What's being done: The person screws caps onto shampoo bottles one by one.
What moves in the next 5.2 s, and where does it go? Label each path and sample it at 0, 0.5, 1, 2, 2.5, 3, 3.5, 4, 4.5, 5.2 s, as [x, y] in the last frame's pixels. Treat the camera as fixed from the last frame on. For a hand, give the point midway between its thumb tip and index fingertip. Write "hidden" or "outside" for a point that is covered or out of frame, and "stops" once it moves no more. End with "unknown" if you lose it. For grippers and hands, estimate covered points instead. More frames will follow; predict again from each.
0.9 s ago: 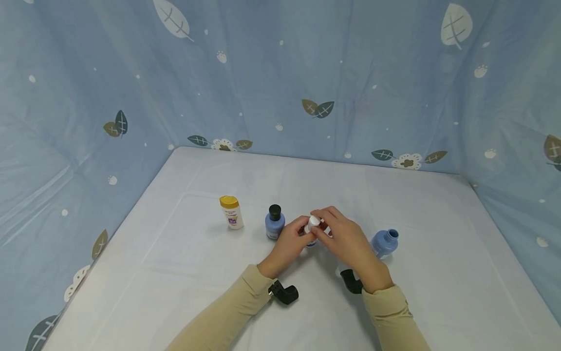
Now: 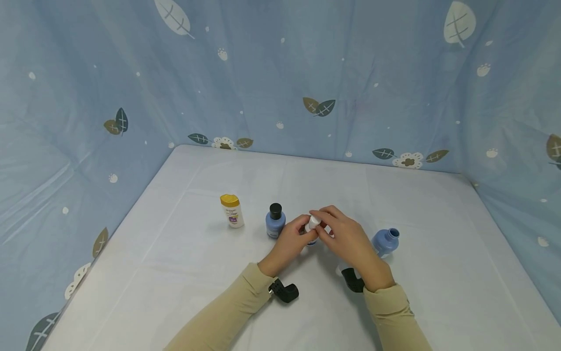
white bottle cap: hidden hidden hidden [345, 268] [345, 268] [345, 269] [344, 269] [347, 259] [349, 250] [359, 232]
left hand: [317, 231] [318, 230] [316, 225] [322, 213] [347, 229] [357, 226] stops
right hand: [312, 222] [312, 225] [312, 223] [347, 202] [346, 237] [344, 271] [342, 276] [342, 266] [344, 256] [357, 232]

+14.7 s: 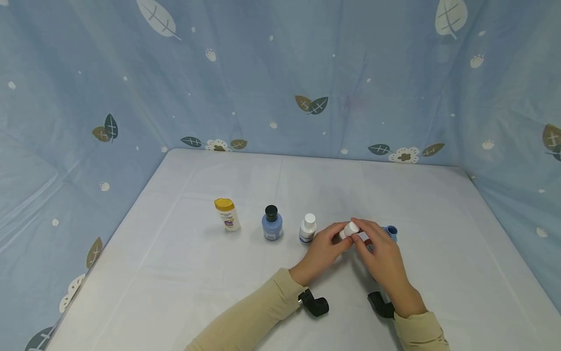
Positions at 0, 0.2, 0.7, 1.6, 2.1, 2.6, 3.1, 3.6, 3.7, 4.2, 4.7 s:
left hand: [354, 233] [355, 233] [354, 234] [353, 233] [354, 233] [356, 226] [382, 238] [403, 240] [402, 237] [399, 229] [396, 233]
right hand: [353, 231] [353, 231] [352, 231] [352, 232] [352, 232] [374, 225] [386, 249] [385, 261] [383, 266] [380, 275] [384, 267]

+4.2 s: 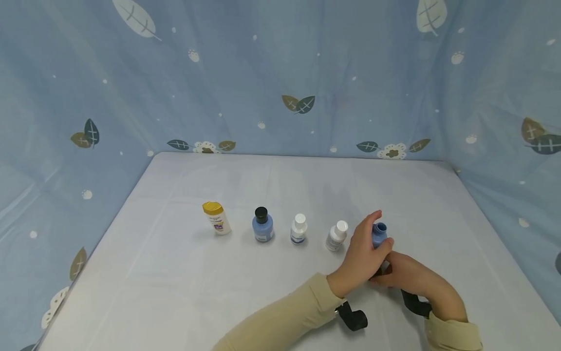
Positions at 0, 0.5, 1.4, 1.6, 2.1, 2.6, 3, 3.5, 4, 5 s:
black bottle cap: [383, 269] [375, 264] [404, 225] [399, 222] [382, 225] stops
right hand: [371, 272] [375, 264] [409, 221] [406, 219] [386, 224] [389, 227] [385, 227] stops

